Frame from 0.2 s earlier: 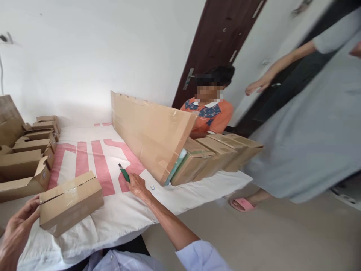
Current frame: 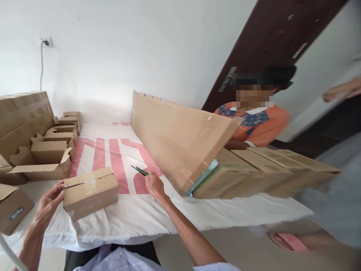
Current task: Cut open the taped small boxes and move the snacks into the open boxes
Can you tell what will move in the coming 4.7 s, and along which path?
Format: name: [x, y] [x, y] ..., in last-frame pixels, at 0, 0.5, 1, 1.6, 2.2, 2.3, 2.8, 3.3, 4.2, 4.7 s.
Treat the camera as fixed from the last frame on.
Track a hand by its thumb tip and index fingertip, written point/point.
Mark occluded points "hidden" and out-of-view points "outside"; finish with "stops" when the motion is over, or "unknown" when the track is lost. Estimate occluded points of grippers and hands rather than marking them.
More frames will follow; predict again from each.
green utility knife: [141, 171] [98, 176] [92, 175] [98, 171] [138, 168] [136, 176] [129, 170] stops
small cardboard box: [90, 193] [93, 195] [93, 196] [93, 194] [94, 195] [95, 195] stops
left hand: [67, 190]/[69, 187] [69, 194]/[73, 188] [69, 195]/[73, 190] [73, 195]/[74, 189] [70, 194]/[74, 183] [70, 196]/[75, 183] [73, 212]/[72, 176] [75, 212]/[74, 174] [77, 213]/[73, 174] [82, 196]/[84, 189]
right hand: [148, 174]/[144, 176] [105, 174]/[106, 180] [98, 172]/[104, 177] [100, 170]/[108, 172] [145, 172]/[140, 168] [142, 181]/[138, 178] [111, 198]/[107, 165] [112, 199]/[105, 166] [110, 193]/[106, 166] [109, 179]/[104, 168]

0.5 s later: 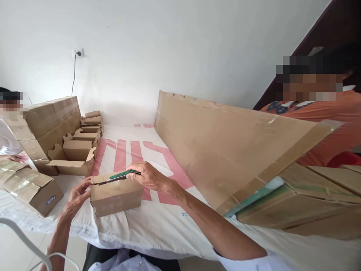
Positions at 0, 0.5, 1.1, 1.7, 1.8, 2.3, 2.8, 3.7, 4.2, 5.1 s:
green utility knife: [121, 175] [115, 174] [121, 171] [163, 173] [160, 180] [154, 174] stops
left hand: [94, 189]/[97, 184] [94, 189]/[97, 186] [97, 190]/[97, 185] [95, 189]/[98, 179] [95, 191]/[99, 179] [97, 206]/[96, 172] [98, 206]/[98, 171] [100, 208]/[97, 170] [105, 192]/[107, 187] [94, 199]/[89, 183]
right hand: [128, 175]/[129, 181] [121, 172]/[127, 177] [123, 170]/[131, 173] [172, 178]/[165, 173] [166, 187]/[163, 183] [134, 200]/[130, 165] [134, 201]/[127, 167] [132, 194]/[128, 166] [131, 180]/[126, 169] [141, 179]/[131, 176]

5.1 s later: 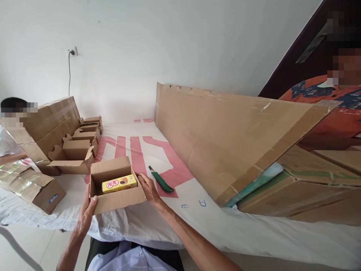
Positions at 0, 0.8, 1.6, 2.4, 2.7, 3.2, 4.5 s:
yellow snack box: [119, 184] [116, 185] [107, 166] [105, 152] [105, 151] [105, 152] [105, 143]
left hand: [93, 197]/[88, 182] [104, 202]/[95, 177] [94, 167]/[94, 160] [103, 163]/[103, 159] [103, 163]/[103, 159] [103, 163]/[103, 159] [103, 155]/[103, 147]
right hand: [138, 176]/[129, 173] [128, 188]/[127, 185] [118, 162]/[116, 160] [114, 159]/[111, 159] [113, 160]/[111, 159] [113, 160]/[111, 159] [115, 148]/[112, 145]

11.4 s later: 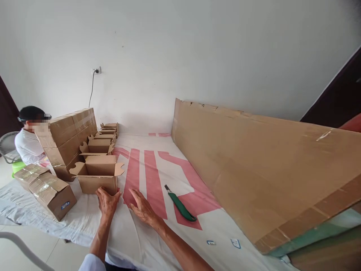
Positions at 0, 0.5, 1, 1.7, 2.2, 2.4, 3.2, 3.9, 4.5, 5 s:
green utility knife: [180, 205] [180, 205] [180, 205] [180, 205] [180, 205] [180, 205] [180, 205] [173, 202] [179, 208] [179, 208]
small cardboard box: [98, 175] [97, 172] [91, 171] [93, 166] [94, 163] [95, 162] [93, 166] stops
small taped cardboard box: [55, 196] [55, 196] [55, 196] [55, 196] [55, 196] [55, 196] [55, 196] [77, 204] [116, 211] [124, 211]
left hand: [118, 191]/[104, 188] [114, 185]/[103, 183] [105, 185]/[87, 181] [101, 170]/[84, 167] [102, 166]/[85, 163] [103, 165]/[86, 162] [87, 185]/[87, 179] [92, 205]/[90, 197] [96, 201]/[94, 195] [99, 199]/[102, 198]

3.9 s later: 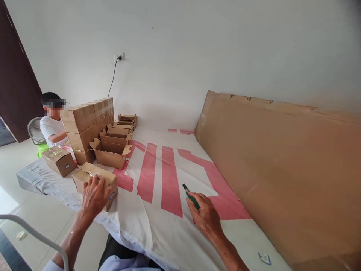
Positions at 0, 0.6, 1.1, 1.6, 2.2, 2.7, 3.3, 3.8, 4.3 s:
green utility knife: [192, 199] [201, 205] [201, 205] [194, 195] [186, 178] [150, 180] [148, 180] [146, 179] [145, 177]
small taped cardboard box: [95, 184] [131, 197] [139, 198] [141, 195] [143, 197] stops
left hand: [108, 188]/[106, 180] [112, 185]/[110, 179] [116, 183]/[118, 183] [121, 184]/[121, 182] [120, 182]/[121, 185] [121, 185]/[122, 185] [121, 184]/[124, 184] stops
right hand: [187, 198]/[185, 194] [163, 205]/[157, 195] [171, 206]/[161, 194] [188, 197]/[186, 194] [191, 185]/[188, 189] [154, 182]/[156, 188] [152, 181]/[151, 186] [153, 180]/[154, 187] [150, 177]/[150, 183]

